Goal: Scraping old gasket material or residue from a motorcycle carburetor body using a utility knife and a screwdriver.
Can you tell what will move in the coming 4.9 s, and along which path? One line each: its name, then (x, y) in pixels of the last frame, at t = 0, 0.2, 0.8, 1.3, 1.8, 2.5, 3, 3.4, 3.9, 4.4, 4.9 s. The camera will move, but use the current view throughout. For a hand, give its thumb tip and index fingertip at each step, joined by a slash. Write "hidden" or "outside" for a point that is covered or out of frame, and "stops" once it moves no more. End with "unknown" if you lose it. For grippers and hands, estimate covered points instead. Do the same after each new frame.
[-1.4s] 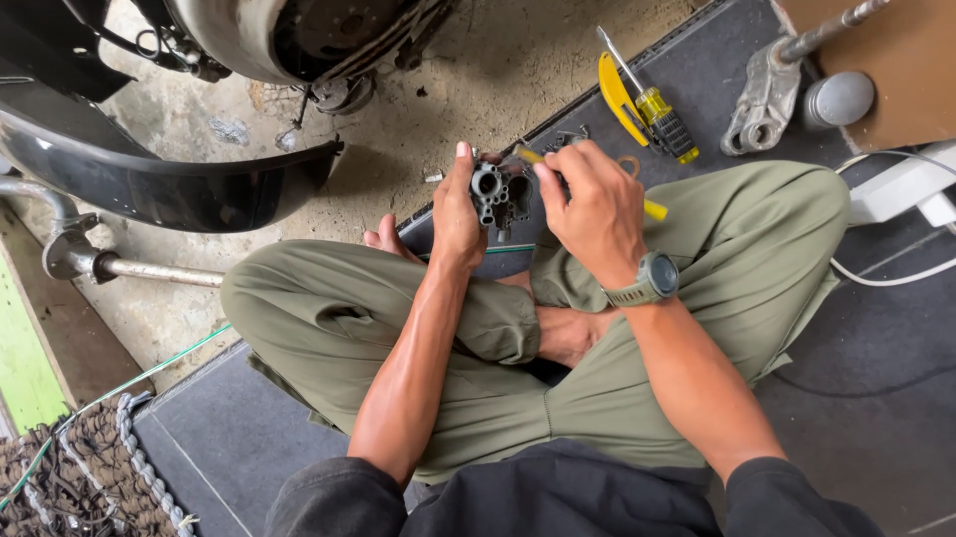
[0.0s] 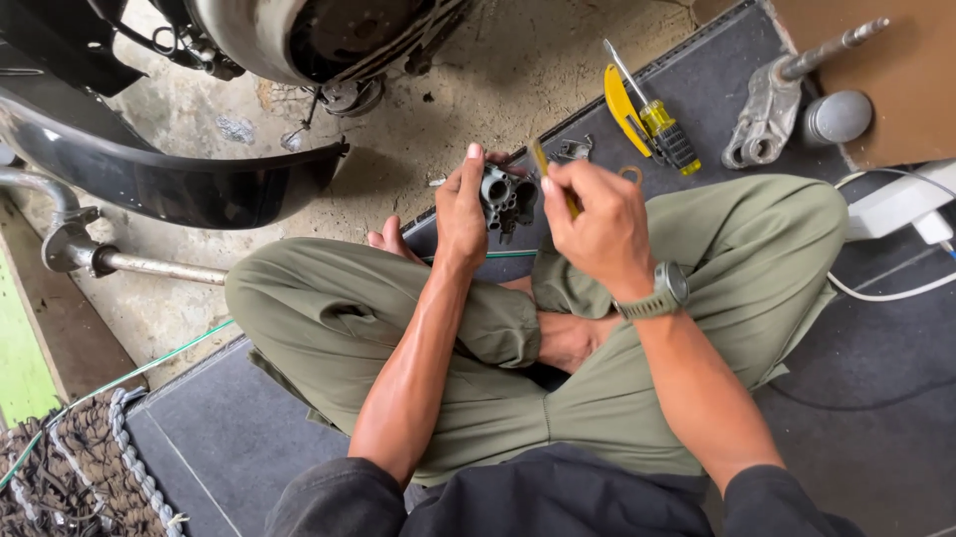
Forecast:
gray metal carburetor body: (505, 195) (505, 199) (500, 192) (485, 188) (487, 189) (496, 193) (496, 184) (497, 187) (486, 196) (501, 190) (508, 178)
small yellow-handled brush: (569, 198) (558, 201) (550, 213) (587, 180) (578, 186) (593, 163) (588, 158) (573, 165) (599, 155) (577, 168) (573, 187)
left hand: (477, 147)/(506, 160) (479, 149)/(505, 160) (480, 148)/(499, 152) (445, 144)/(489, 146) (444, 145)/(493, 146) (466, 150)/(495, 152) (463, 154)/(480, 137) (463, 158)/(481, 137) (446, 173)/(461, 159) (470, 167)/(482, 140) (441, 154)/(452, 142)
right hand: (551, 181)/(549, 186) (535, 184)/(536, 187) (529, 202)/(531, 207) (571, 163)/(568, 157) (549, 176)/(548, 164) (563, 168)/(555, 165) (562, 161)/(553, 161) (545, 168)/(536, 169) (576, 155)/(566, 151) (557, 175)/(552, 143) (536, 178)/(538, 160)

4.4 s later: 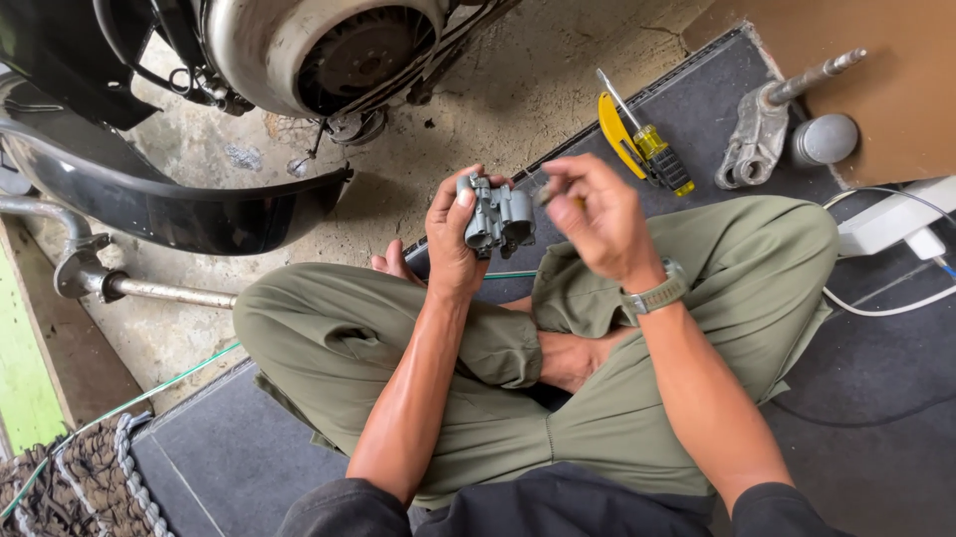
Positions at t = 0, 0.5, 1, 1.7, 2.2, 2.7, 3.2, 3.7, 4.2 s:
gray metal carburetor body: (497, 215) (504, 203) (519, 193) (484, 212) (491, 217) (492, 222) (489, 226) (493, 226) (484, 222)
small yellow-handled brush: (569, 194) (567, 211) (580, 208) (553, 226) (565, 213) (570, 210) (566, 222) (573, 219) (627, 184)
left hand: (467, 194)/(478, 167) (439, 181)/(450, 170) (419, 172)/(436, 188) (429, 193)/(479, 163) (449, 194)/(496, 176) (445, 194)/(491, 177) stops
right hand: (550, 201)/(545, 171) (531, 202)/(533, 185) (549, 194)/(551, 180) (512, 251)/(523, 193) (532, 221)/(532, 221) (535, 222)/(532, 223) (533, 231)/(531, 232) (539, 227)/(535, 226) (610, 174)/(605, 174)

